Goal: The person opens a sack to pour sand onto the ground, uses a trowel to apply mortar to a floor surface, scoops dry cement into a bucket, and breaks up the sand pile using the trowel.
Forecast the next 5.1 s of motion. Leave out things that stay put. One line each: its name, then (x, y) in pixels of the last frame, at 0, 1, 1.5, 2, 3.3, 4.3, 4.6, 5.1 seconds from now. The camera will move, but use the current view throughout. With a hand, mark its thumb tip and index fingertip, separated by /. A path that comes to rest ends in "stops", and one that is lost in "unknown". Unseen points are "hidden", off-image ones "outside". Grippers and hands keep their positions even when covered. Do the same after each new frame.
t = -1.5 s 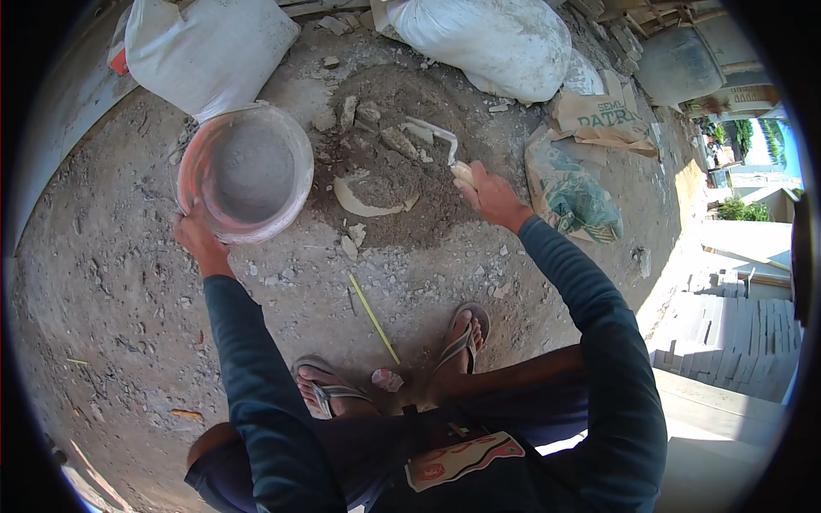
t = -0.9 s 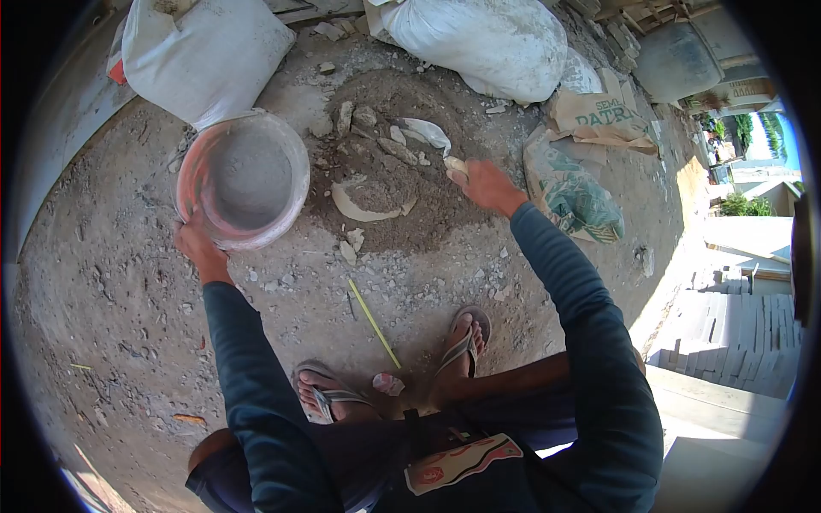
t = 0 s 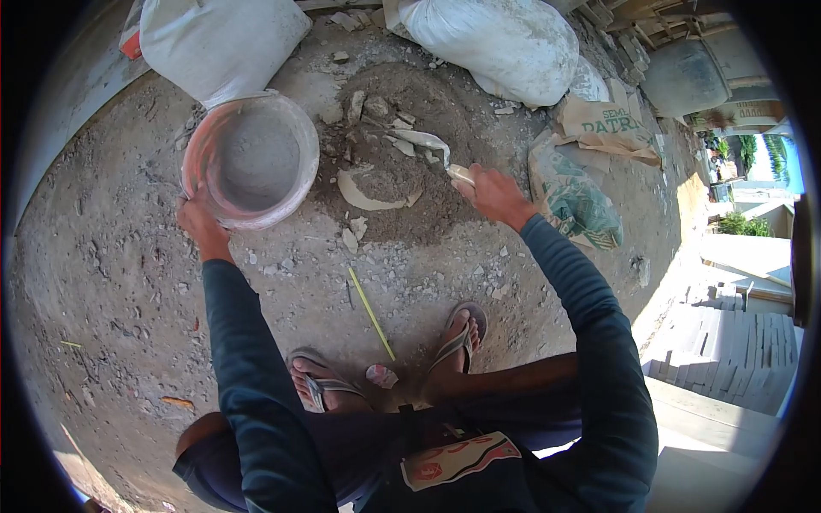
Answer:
metal trowel with wooden handle: (437, 147) (468, 118) (455, 118) (422, 135) (431, 127) (414, 155) (464, 133) (397, 212)
right hand: (459, 183)/(475, 175) (489, 173)/(503, 157) (481, 159)/(497, 146) (449, 165)/(464, 160) (459, 162)/(469, 151) (437, 185)/(437, 173) (494, 195)/(501, 173) (393, 267)/(412, 261)

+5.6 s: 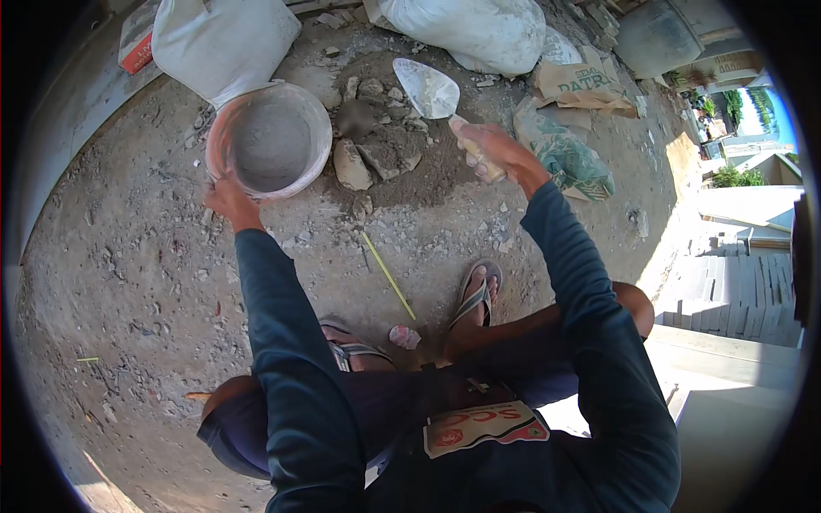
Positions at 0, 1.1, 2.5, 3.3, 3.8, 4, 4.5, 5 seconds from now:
metal trowel with wooden handle: (441, 104) (451, 121) (437, 132) (385, 159) (423, 105) (426, 59) (395, 91) (392, 112)
left hand: (227, 169)/(223, 162) (224, 169)/(221, 163) (233, 170)/(226, 167) (210, 174)/(205, 173) stops
right hand: (455, 129)/(463, 150) (473, 160)/(488, 158) (462, 171)/(474, 163) (408, 192)/(419, 188) (442, 129)/(457, 140) (434, 118)/(443, 118) (408, 148)/(420, 146) (404, 162)/(418, 160)

